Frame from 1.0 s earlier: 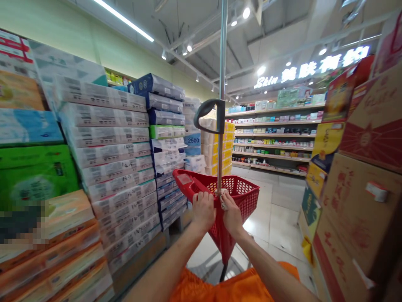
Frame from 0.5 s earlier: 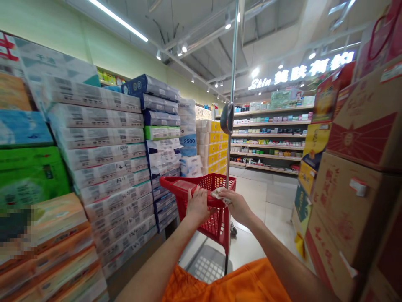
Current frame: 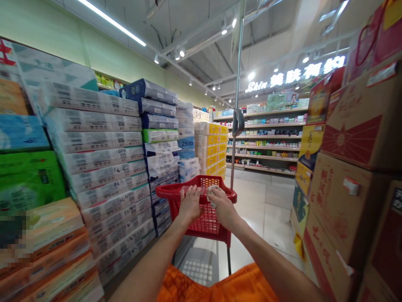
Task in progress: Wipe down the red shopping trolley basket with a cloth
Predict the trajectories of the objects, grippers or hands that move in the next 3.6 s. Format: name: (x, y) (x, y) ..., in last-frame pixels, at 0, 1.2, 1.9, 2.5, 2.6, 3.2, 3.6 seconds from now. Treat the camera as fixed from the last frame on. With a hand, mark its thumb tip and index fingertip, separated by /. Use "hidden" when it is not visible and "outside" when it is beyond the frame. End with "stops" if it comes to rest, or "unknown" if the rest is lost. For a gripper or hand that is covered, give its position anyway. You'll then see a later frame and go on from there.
red shopping trolley: (201, 206) (202, 214) (202, 210) (208, 211) stops
crumpled white cloth: (212, 194) (211, 190) (184, 191) (191, 192) (195, 192) (190, 190) (184, 189)
left hand: (202, 208)/(201, 190) (210, 199)/(211, 191) (187, 198)/(190, 189) (185, 199)/(187, 191) (186, 199)/(189, 192) (187, 195)/(189, 189) (188, 194)/(191, 188)
right hand: (219, 203)/(207, 197) (225, 200)/(221, 183) (224, 203)/(220, 189) (229, 202)/(224, 191) stops

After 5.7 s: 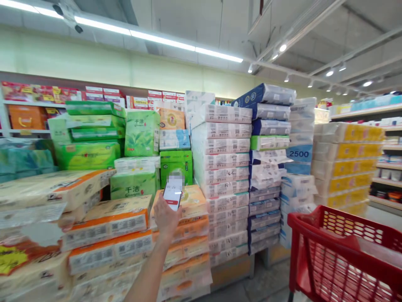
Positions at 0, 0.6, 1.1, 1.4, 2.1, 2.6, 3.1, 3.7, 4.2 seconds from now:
red shopping trolley: (352, 256) (352, 256) (385, 275) (393, 277) outside outside outside outside outside
crumpled white cloth: hidden hidden (400, 255) outside outside outside outside outside outside
smartphone: (173, 190) (172, 191) (197, 205) stops
left hand: (179, 204)/(160, 193) (178, 203)/(159, 193) (206, 186)/(191, 177) (336, 230)/(319, 210) (380, 258)/(356, 232) (392, 265)/(365, 236) outside/(375, 241) outside outside

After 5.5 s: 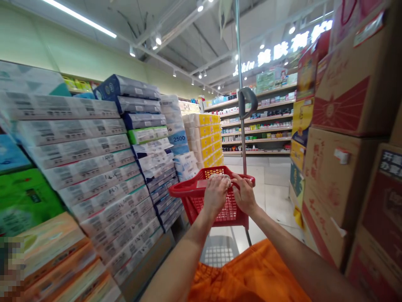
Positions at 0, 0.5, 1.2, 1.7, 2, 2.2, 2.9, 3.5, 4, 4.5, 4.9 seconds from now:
crumpled white cloth: (226, 180) (229, 182) (190, 183) (182, 184) (198, 182) (176, 182) (197, 183) (212, 190) (247, 175) (242, 178) (242, 180)
left hand: (223, 187)/(225, 180) (225, 188)/(227, 180) (194, 187)/(195, 180) (186, 188)/(187, 182) (194, 190)/(197, 182) (179, 189)/(180, 182) (193, 192)/(196, 184) (218, 196)/(211, 177) (207, 193)/(202, 181) stops
right hand: (235, 187)/(231, 176) (237, 186)/(233, 176) (237, 187)/(232, 177) (238, 188)/(233, 177) (239, 187)/(234, 178) (240, 187)/(234, 178) (240, 189)/(235, 181) (212, 190)/(209, 181) (249, 180)/(245, 179) (242, 177)/(238, 179) (244, 184)/(236, 179)

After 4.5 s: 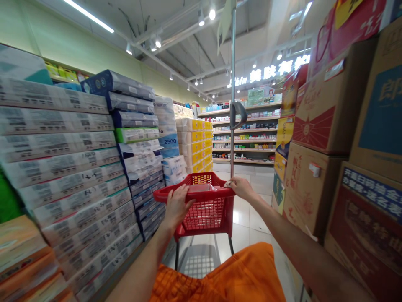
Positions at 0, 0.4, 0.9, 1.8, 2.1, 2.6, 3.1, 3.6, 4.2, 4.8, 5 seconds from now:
crumpled white cloth: (229, 185) (229, 186) (229, 185) (216, 188) (208, 189) (208, 189) (207, 187) (209, 187) (215, 183) (231, 178) (229, 184)
left hand: (192, 198)/(189, 187) (194, 198)/(190, 186) (197, 197)/(194, 186) (198, 197)/(195, 186) (199, 197)/(195, 185) (200, 197)/(195, 185) (190, 195)/(183, 188) (191, 195)/(185, 188) (187, 195)/(182, 190) (213, 209)/(211, 193) (213, 208)/(212, 196)
right hand: (230, 183)/(226, 185) (230, 191)/(224, 185) (230, 192)/(224, 184) (219, 194)/(215, 188) (210, 197)/(205, 188) (213, 196)/(207, 189) (212, 196)/(207, 188) (212, 195)/(208, 187) (220, 192)/(213, 185) (235, 184)/(230, 184) (237, 189)/(230, 186)

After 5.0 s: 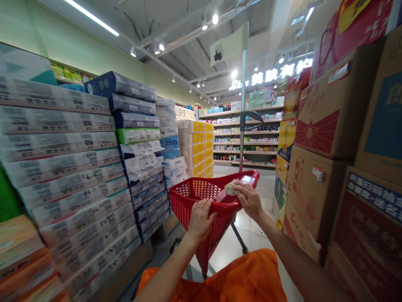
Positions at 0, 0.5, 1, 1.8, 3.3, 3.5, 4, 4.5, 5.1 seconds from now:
red shopping trolley: (207, 208) (203, 209) (196, 212) (190, 212) (187, 211) (188, 212) (195, 213) (189, 219) (186, 218)
crumpled white cloth: (231, 188) (232, 192) (215, 197) (212, 195) (192, 201) (196, 200) (166, 212) (154, 222) (164, 219)
left hand: (214, 212)/(213, 200) (218, 217)/(214, 197) (205, 223)/(205, 203) (195, 225)/(197, 205) (176, 224)/(176, 209) (195, 210)/(193, 195) (176, 211)/(181, 208) (153, 227)/(158, 216) (152, 229)/(158, 217)
right hand: (239, 192)/(232, 189) (242, 195)/(234, 188) (223, 201)/(215, 198) (220, 201)/(213, 198) (197, 207)/(190, 203) (199, 201)/(196, 187) (209, 195)/(210, 192) (208, 204)/(209, 205) (207, 204)/(209, 205)

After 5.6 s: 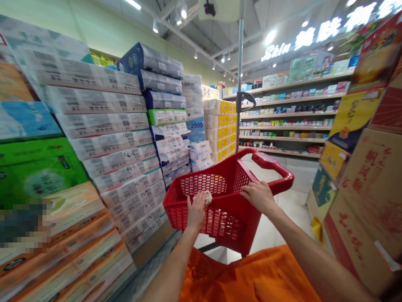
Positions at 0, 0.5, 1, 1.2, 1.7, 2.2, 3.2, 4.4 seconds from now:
red shopping trolley: (219, 201) (219, 200) (220, 198) (220, 198) (224, 197) stops
crumpled white cloth: (208, 198) (223, 194) (230, 192) (209, 195) (197, 195) (185, 214) (202, 214) hidden
left hand: (198, 205)/(203, 195) (215, 202)/(219, 191) (221, 200)/(226, 189) (209, 201)/(213, 191) (196, 203)/(199, 192) (182, 226)/(187, 215) (194, 212)/(207, 212) (202, 222)/(204, 224)
right hand: (240, 190)/(242, 191) (240, 190)/(243, 190) (242, 189)/(245, 190) (242, 189)/(246, 190) (245, 188)/(248, 189) (247, 187)/(250, 189) (201, 224)/(196, 212) (206, 221)/(198, 216)

